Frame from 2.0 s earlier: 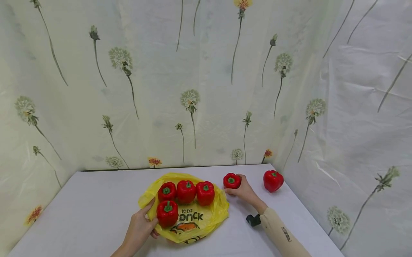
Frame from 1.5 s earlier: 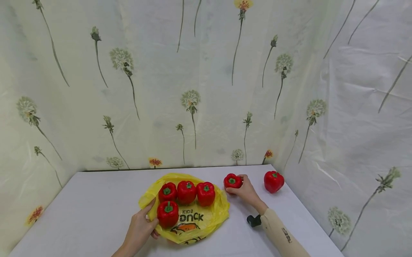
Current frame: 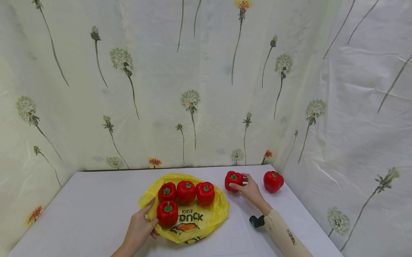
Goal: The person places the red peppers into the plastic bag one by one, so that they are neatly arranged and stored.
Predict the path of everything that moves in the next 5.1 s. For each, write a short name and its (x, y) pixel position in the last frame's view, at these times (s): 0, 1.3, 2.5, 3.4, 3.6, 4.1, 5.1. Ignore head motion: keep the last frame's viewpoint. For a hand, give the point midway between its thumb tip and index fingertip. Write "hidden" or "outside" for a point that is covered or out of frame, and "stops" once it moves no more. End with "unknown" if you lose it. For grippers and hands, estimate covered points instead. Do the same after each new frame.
red bell pepper: (234, 181) (230, 174) (210, 183) (193, 204) (191, 206) (190, 209) (185, 212)
right hand: (242, 177) (240, 169) (220, 180) (203, 198) (201, 200) (199, 203) (195, 206)

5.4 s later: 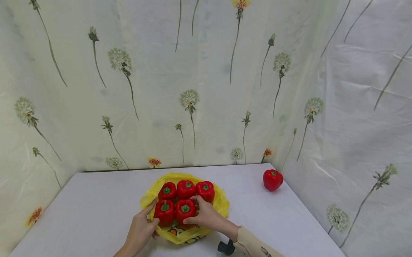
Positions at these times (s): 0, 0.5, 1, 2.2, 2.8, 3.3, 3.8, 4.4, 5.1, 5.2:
right hand: (195, 206) (197, 206) (203, 202) (229, 184) (241, 178) (256, 171) (265, 170) (278, 166) (282, 171) (282, 171)

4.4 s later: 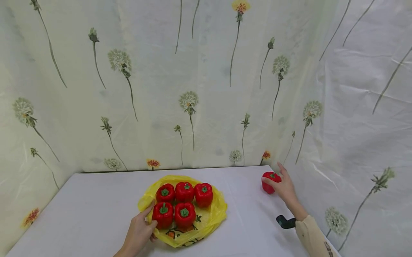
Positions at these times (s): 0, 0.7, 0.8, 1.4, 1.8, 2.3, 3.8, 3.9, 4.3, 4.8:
red bell pepper: (271, 183) (271, 183) (271, 183) (272, 182) (272, 183) (273, 183) (250, 176) (247, 176) (240, 177) (227, 186)
right hand: (277, 168) (281, 173) (281, 174) (280, 176) (280, 179) (282, 179) (259, 171) (258, 171) (250, 172) (237, 181)

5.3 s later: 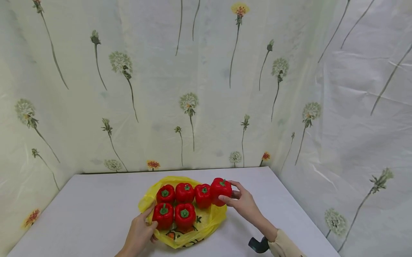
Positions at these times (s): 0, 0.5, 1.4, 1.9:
red bell pepper: (221, 191) (212, 201) (206, 209) (206, 212)
right hand: (230, 186) (221, 195) (216, 203) (216, 206)

